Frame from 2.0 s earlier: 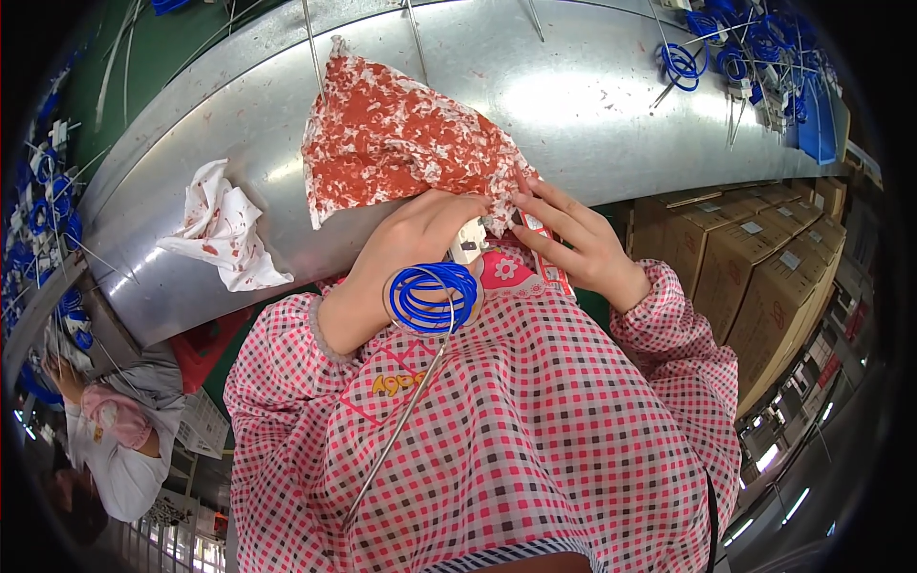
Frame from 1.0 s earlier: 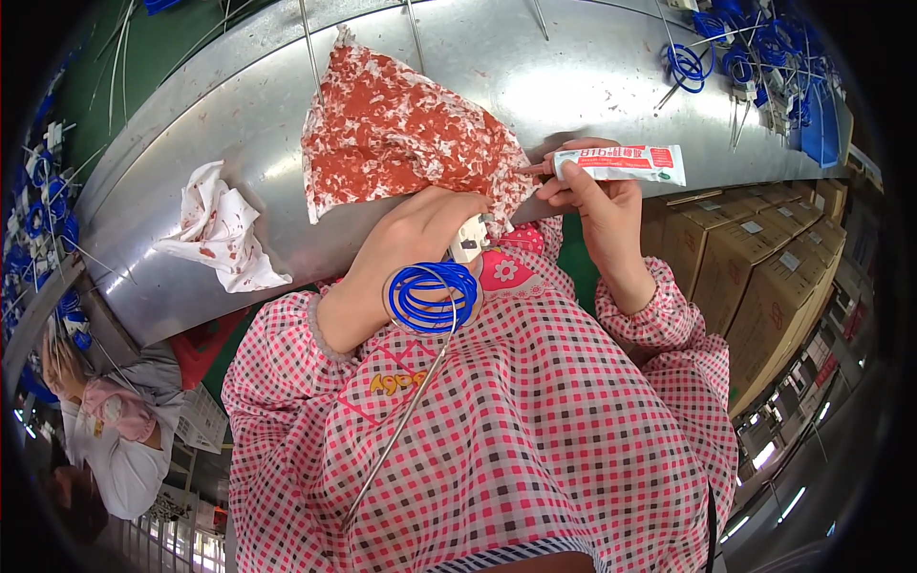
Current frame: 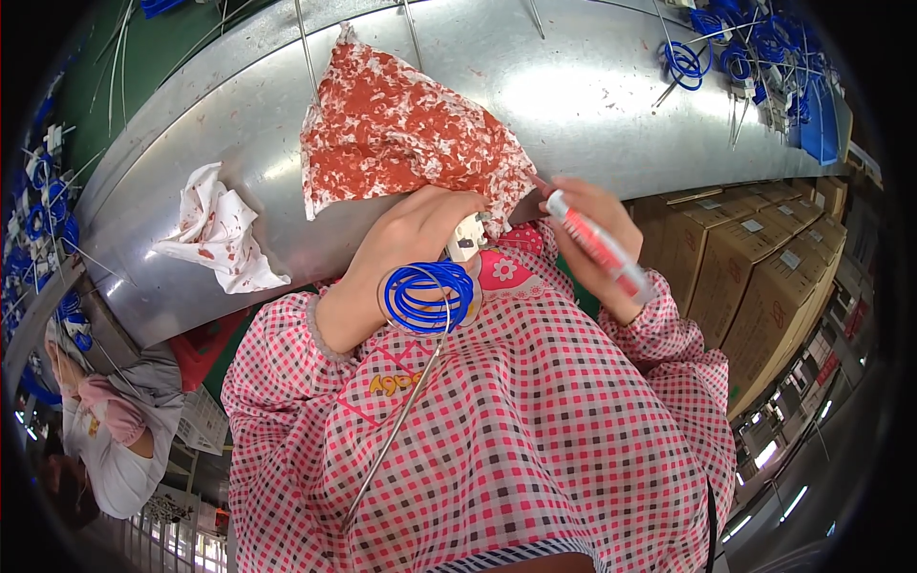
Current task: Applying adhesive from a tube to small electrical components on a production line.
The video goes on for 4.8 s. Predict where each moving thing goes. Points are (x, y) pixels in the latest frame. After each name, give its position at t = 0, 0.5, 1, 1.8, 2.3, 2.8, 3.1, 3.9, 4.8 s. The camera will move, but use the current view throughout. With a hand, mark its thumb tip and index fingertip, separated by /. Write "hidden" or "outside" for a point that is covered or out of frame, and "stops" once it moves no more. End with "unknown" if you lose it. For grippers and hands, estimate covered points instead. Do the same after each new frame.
red and white adhesive tube: (592, 241) (569, 269) (702, 297) (767, 404) (756, 441) (752, 450) (722, 474) (727, 447) (759, 391)
white thermostat with loose blue coil: (464, 238) (462, 234) (468, 256) (574, 320) (573, 341) (571, 344) (559, 334) (540, 345) (535, 331)
left hand: (468, 248)/(481, 202) (466, 247)/(479, 200) (496, 279)/(510, 227) (599, 316)/(646, 251) (592, 368)/(645, 259) (601, 363)/(648, 264) (593, 392)/(630, 253) (552, 422)/(599, 263) (593, 369)/(615, 255)
right hand: (564, 217)/(564, 194) (558, 249)/(555, 229) (729, 319)/(716, 248) (822, 444)/(838, 395) (809, 495)/(800, 457) (798, 514)/(773, 481) (738, 546)/(725, 489) (780, 514)/(761, 468) (835, 462)/(791, 398)

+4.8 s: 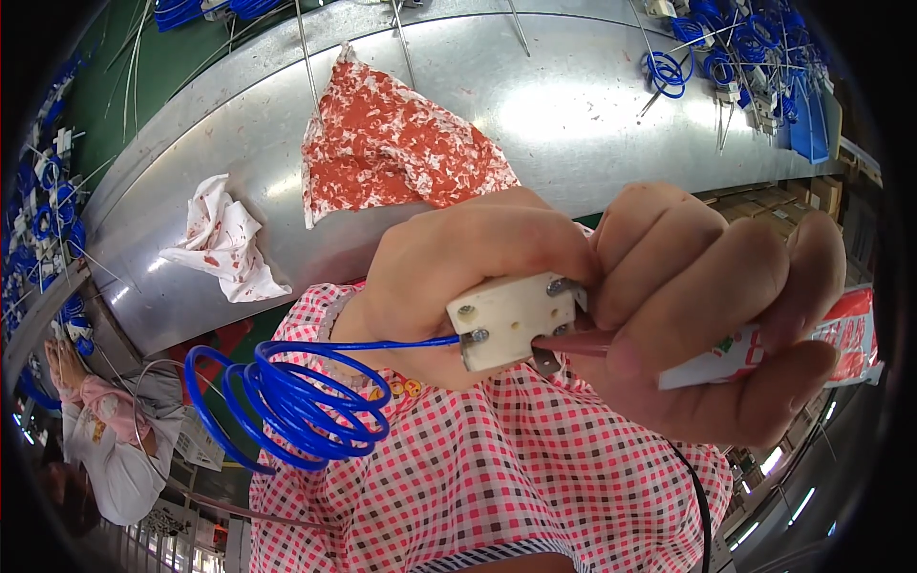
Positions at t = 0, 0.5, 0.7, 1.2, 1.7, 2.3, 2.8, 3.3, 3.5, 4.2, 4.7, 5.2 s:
red and white adhesive tube: (731, 355) (731, 367) (734, 366) (737, 345) (832, 275) (801, 259) (793, 153) (812, 173) (815, 168) hidden hidden hidden
white thermostat with loose blue coil: (513, 321) (503, 326) (509, 317) (504, 293) hidden hidden hidden hidden hidden hidden hidden hidden
white thermostat with wide blue coil: hidden hidden hidden hidden outside outside outside outside (235, 22) (736, 13) (751, 22) (768, 36)
left hand: (570, 355)/(586, 248) (553, 383)/(585, 248) (527, 348)/(570, 257) (546, 323)/(565, 224) unknown
right hand: (830, 421)/(763, 356) (828, 405)/(763, 347) (824, 400)/(778, 351) (815, 369)/(798, 309) (847, 262)/(830, 231) (811, 239)/(800, 223) (794, 117)/(759, 95) (826, 153)/(804, 128) (828, 146)/(807, 122) unknown

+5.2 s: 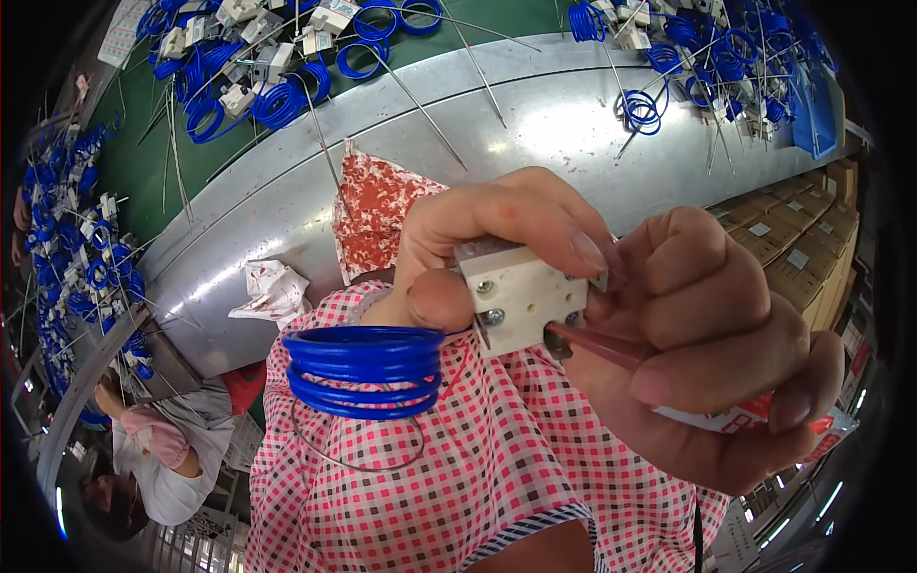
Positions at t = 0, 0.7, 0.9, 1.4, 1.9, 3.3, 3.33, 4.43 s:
red and white adhesive tube: (724, 415) (669, 435) (655, 419) (610, 380) (607, 389) (779, 323) (779, 321) (773, 372)
white thermostat with wide blue coil: (523, 298) (520, 284) (506, 286) (501, 291) (500, 298) hidden hidden hidden
white thermostat with tight blue coil: hidden hidden hidden hidden hidden (645, 111) (644, 114) (530, 329)
left hand: (348, 308)/(571, 268) (332, 280)/(582, 247) (329, 272)/(575, 240) (342, 270)/(591, 275) (353, 300)/(595, 308) (712, 46)/(703, 14) (671, 71)/(660, 37) (536, 374)/(626, 271)
right hand: (785, 482)/(777, 425) (719, 536)/(720, 457) (715, 514)/(702, 447) (732, 493)/(720, 450) (722, 505)/(722, 458) (800, 320)/(795, 300) (801, 316)/(795, 298) (812, 397)/(805, 362)

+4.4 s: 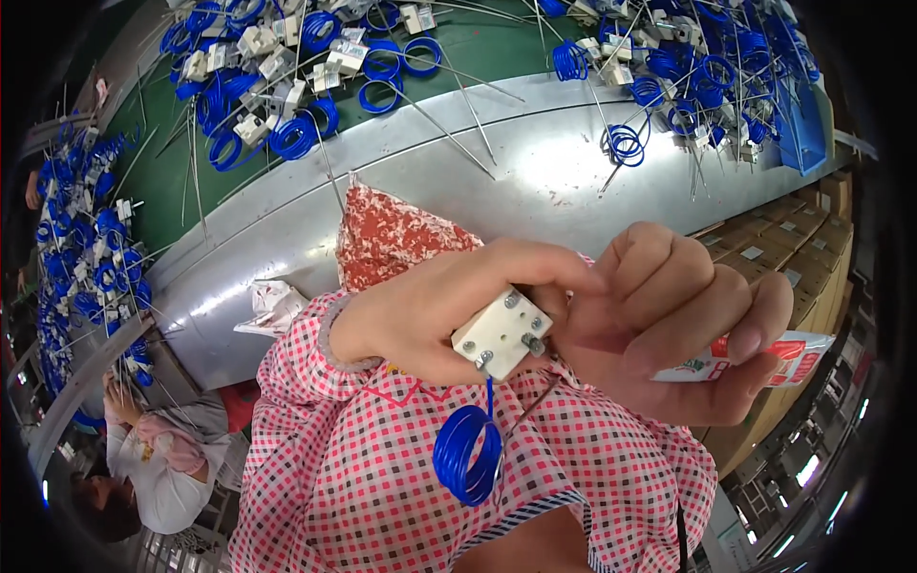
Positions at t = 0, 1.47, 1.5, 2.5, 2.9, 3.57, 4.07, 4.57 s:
red and white adhesive tube: (724, 361) (654, 396) (658, 397) (655, 367) (646, 369) (650, 365) (652, 361) (607, 352)
white thermostat with tight blue coil: (502, 332) (498, 340) (499, 340) (502, 349) (506, 354) (498, 356) (498, 356) (485, 347)
left hand: (513, 378)/(588, 284) (504, 418)/(564, 300) (505, 419)/(564, 297) (507, 405)/(551, 337) (510, 406)/(545, 328) (507, 407)/(537, 324) (505, 406)/(538, 326) (509, 383)/(528, 305)
right hand: (772, 383)/(751, 347) (696, 454)/(655, 397) (707, 454)/(666, 398) (719, 410)/(666, 360) (701, 414)/(663, 353) unknown

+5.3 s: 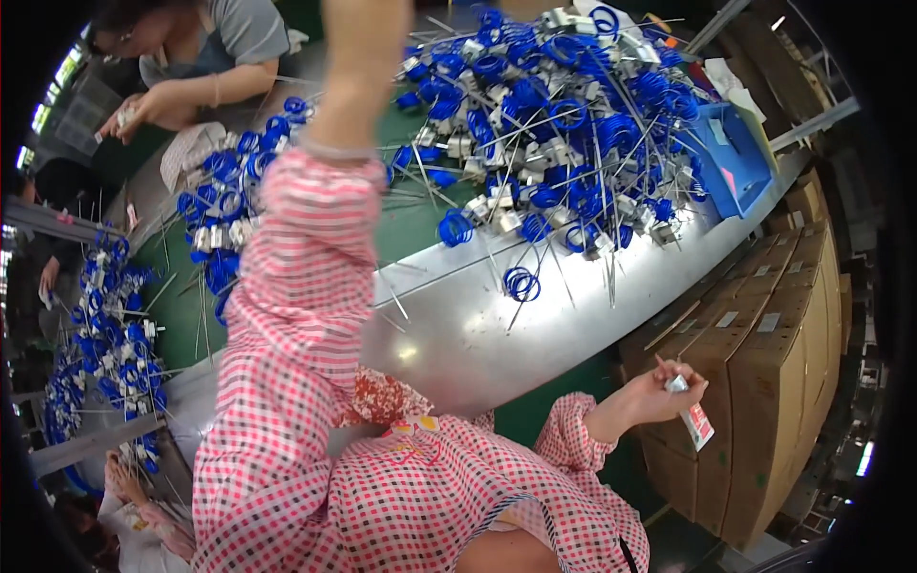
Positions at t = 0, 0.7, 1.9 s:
red and white adhesive tube: (688, 405) (687, 394) (684, 387)
white thermostat with tight blue coil: (375, 394) (453, 178) (332, 50)
left hand: outside (435, 258)/(485, 64) (337, 34)/(324, 6)
right hand: (706, 381)/(689, 377) (702, 369)/(685, 367) (701, 358)/(684, 360)

